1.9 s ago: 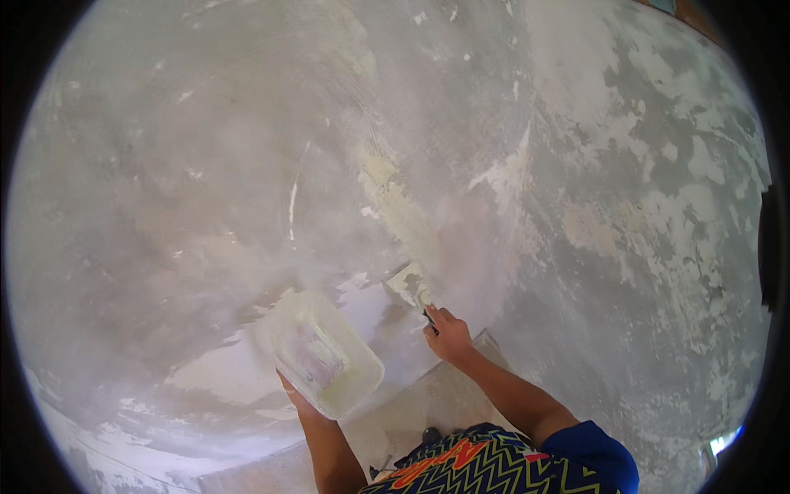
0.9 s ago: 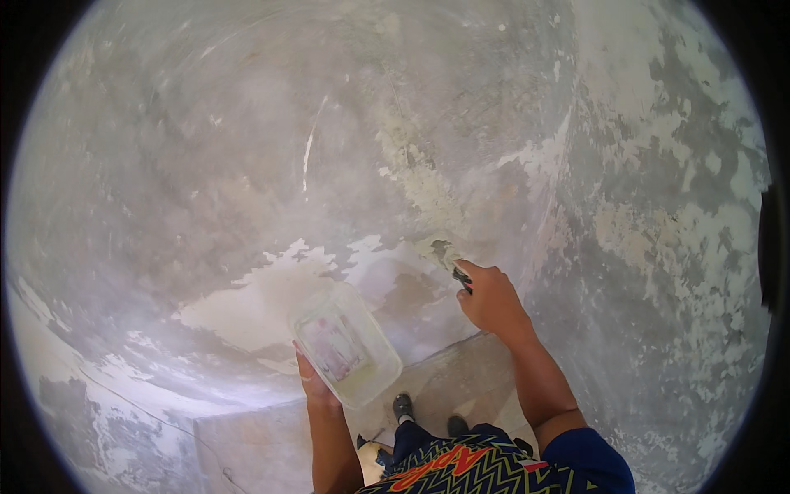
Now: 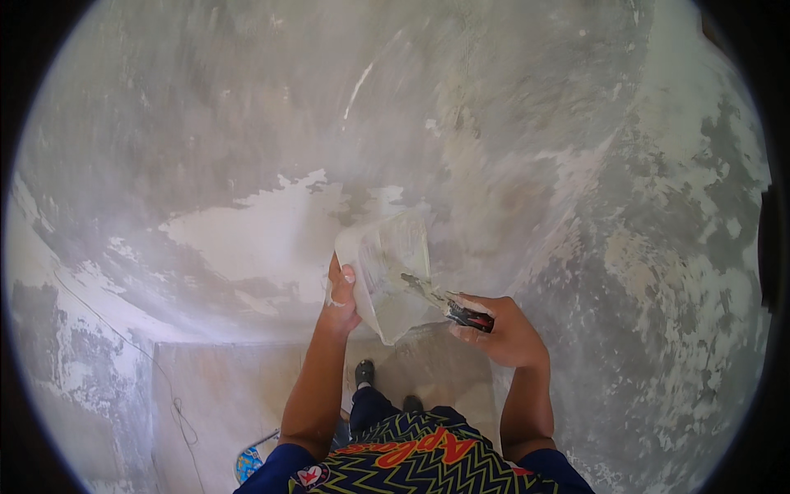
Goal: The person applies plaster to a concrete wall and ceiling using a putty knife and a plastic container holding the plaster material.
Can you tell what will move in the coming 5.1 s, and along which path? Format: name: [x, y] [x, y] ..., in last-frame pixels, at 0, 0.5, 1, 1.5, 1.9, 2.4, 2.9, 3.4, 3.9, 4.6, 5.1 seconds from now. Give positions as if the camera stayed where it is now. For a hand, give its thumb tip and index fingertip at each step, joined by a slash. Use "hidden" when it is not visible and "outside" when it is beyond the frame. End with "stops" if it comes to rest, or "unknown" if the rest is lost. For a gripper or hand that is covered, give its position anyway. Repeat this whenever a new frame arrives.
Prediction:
clear plastic container: [384, 277] [391, 284] [402, 283] [410, 285] [416, 286] [402, 295] [359, 290] [318, 281] [317, 283] [316, 285] [315, 279]
putty knife with black and red handle: [442, 303] [435, 334] [439, 337] [449, 342] [445, 338] [456, 343] [473, 267] [423, 265] [478, 239] [445, 255] [447, 303]
left hand: [339, 262]/[367, 237] [351, 279]/[371, 230] [354, 277]/[385, 250] unknown
right hand: [458, 329]/[451, 300] [456, 364]/[452, 339] [457, 339]/[471, 328] [467, 348]/[485, 320] [455, 364]/[465, 340] [460, 357]/[458, 343] [467, 272]/[457, 280] [412, 270]/[417, 276] [465, 252]/[466, 264] [427, 260]/[430, 267] [449, 298]/[439, 308]

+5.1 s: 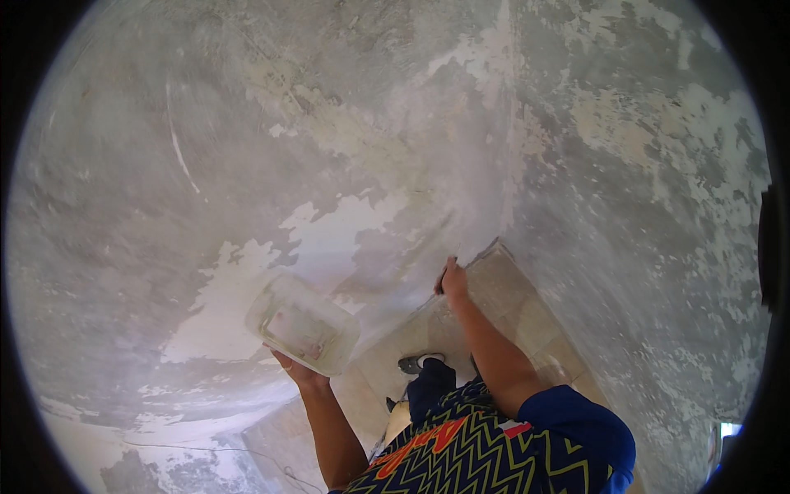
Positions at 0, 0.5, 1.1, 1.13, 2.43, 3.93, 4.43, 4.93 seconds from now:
clear plastic container: [302, 325] [301, 331] [299, 337] [299, 337] [284, 343] [280, 326] [277, 338] [360, 315]
putty knife with black and red handle: [447, 262] [402, 252] [396, 257] [396, 263] [386, 263] [439, 254] [386, 267] [464, 268]
right hand: [446, 256]/[442, 271] [397, 254]/[402, 273] [388, 276]/[400, 277] [391, 284]/[402, 285] [370, 282]/[377, 284] [424, 264]/[428, 269] [380, 293]/[388, 293] [471, 305]/[470, 298]

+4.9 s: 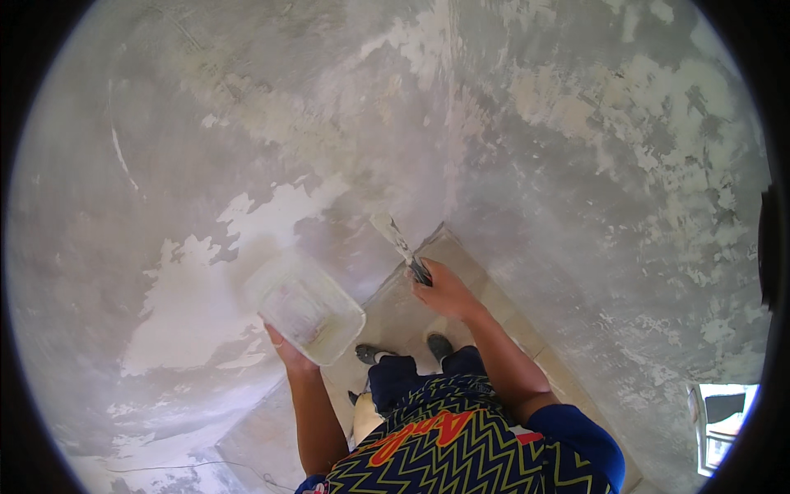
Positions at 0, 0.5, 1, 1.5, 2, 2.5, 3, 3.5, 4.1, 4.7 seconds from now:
clear plastic container: [305, 306] [360, 287] [315, 325] [305, 307] [315, 312] [355, 270] [393, 243] [350, 279] [364, 272] [358, 281]
putty knife with black and red handle: [405, 251] [456, 308] [397, 341] [356, 329] [367, 313] [433, 287] [480, 266] [456, 251] [444, 241] [408, 232]
left hand: [263, 316]/[281, 289] [315, 306]/[332, 260] [289, 358]/[278, 291] [275, 347]/[275, 294] [277, 349]/[286, 287] [306, 285]/[326, 243] [337, 261]/[366, 209] [295, 293]/[321, 250] [330, 264]/[357, 251] [339, 269]/[366, 261]
right hand: [415, 287]/[414, 280] [483, 334]/[474, 299] [427, 353]/[406, 331] [379, 338]/[360, 317] [399, 322]/[383, 302] [462, 303]/[452, 279] [502, 294]/[496, 270] [472, 277]/[467, 255] [452, 252]/[444, 259] [403, 242]/[408, 231]

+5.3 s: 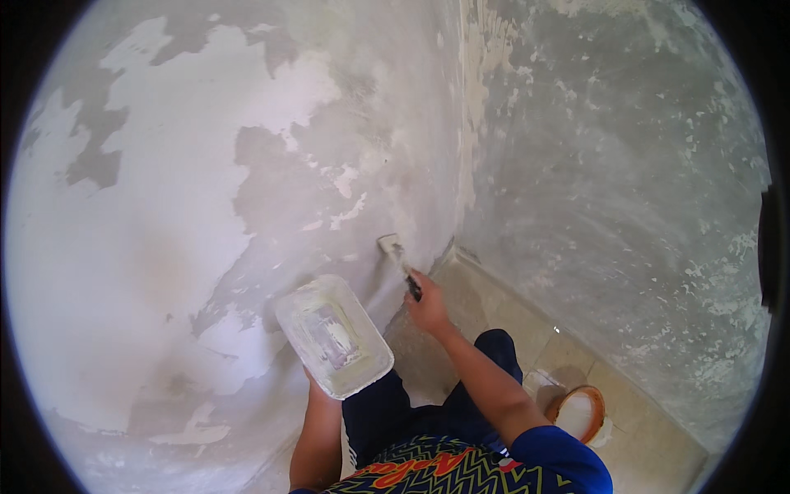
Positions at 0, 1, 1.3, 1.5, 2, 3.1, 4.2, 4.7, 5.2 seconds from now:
clear plastic container: [333, 336] [352, 327] [347, 320] [351, 324] [325, 325] hidden [356, 315] [356, 324] [360, 339]
putty knife with black and red handle: [402, 267] [410, 178] [412, 244] [437, 204] [394, 203] [424, 325] [423, 326] [414, 334] [415, 332]
left hand: [299, 340]/[323, 316] [304, 324]/[333, 297] [299, 316]/[330, 294] [303, 318]/[334, 293] [275, 328]/[301, 300] unknown
right hand: [408, 294]/[411, 267] [408, 209]/[416, 178] [422, 271]/[424, 238] [436, 221]/[425, 211] [402, 206]/[391, 228] [432, 336]/[429, 355] [426, 342]/[435, 359] [414, 348]/[427, 367] [413, 348]/[427, 370]

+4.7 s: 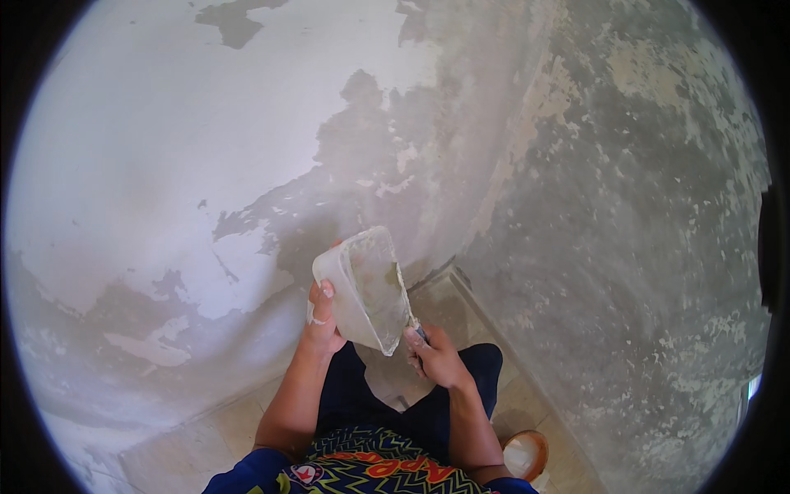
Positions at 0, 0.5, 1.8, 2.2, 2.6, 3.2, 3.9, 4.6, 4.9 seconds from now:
clear plastic container: [363, 289] [363, 303] [358, 296] [369, 300] [367, 303] [387, 298] [393, 283] [422, 315] [385, 302]
putty knife with black and red handle: [411, 317] [411, 316] [418, 313] [415, 329] [412, 320] [469, 295] [465, 308] [474, 299] [466, 300]
left hand: [319, 281]/[350, 258] [325, 297]/[345, 261] [308, 289]/[336, 266] [326, 297]/[351, 269] [325, 302]/[351, 269] [352, 292]/[378, 277] [349, 277]/[369, 257] [375, 287]/[406, 274] [345, 286]/[375, 276]
right hand: [408, 329]/[412, 353] [407, 330]/[411, 356] [431, 311]/[418, 344] [426, 326]/[415, 358] [418, 316]/[419, 353] [472, 312]/[470, 327] [478, 326]/[477, 325] [480, 318]/[473, 312] [468, 320]/[462, 313]

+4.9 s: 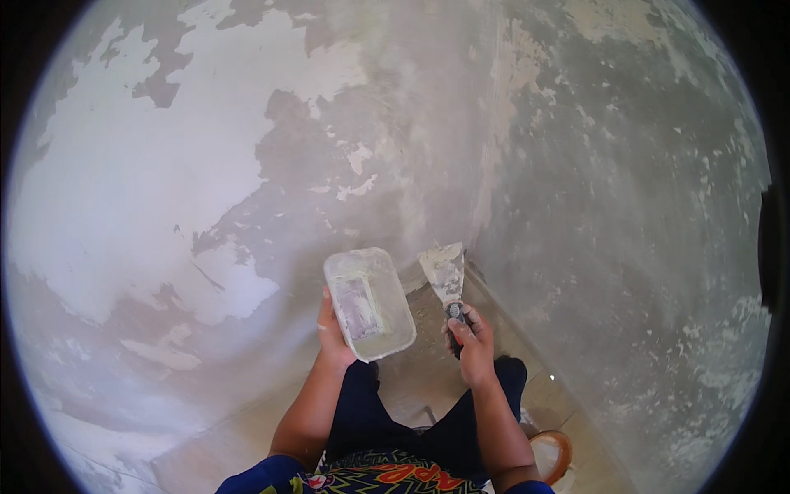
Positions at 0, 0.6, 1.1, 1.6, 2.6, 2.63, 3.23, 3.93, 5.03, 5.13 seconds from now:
clear plastic container: [369, 304] [294, 305] [295, 302] [281, 308] [233, 328] [232, 328] [236, 323] [272, 293] [296, 287] [296, 287]
putty knife with black and red handle: [451, 298] [423, 200] [395, 219] [396, 218] [288, 326] [287, 325] [282, 326] [308, 295] [357, 289] [356, 288]
left hand: [327, 290]/[359, 278] [254, 299]/[279, 276] [252, 297]/[276, 273] [240, 306]/[262, 282] [197, 344]/[195, 311] [196, 345]/[195, 311] [194, 351]/[199, 302] [221, 315]/[238, 268] [249, 279]/[266, 252] [250, 280]/[267, 253]
right hand: [453, 318]/[448, 311] [411, 221]/[428, 207] [392, 257]/[407, 228] [389, 251]/[401, 224] [330, 328]/[306, 322] [331, 329]/[306, 322] [320, 335]/[314, 328] [348, 310]/[329, 297] [398, 289]/[379, 279] [396, 289]/[378, 277]

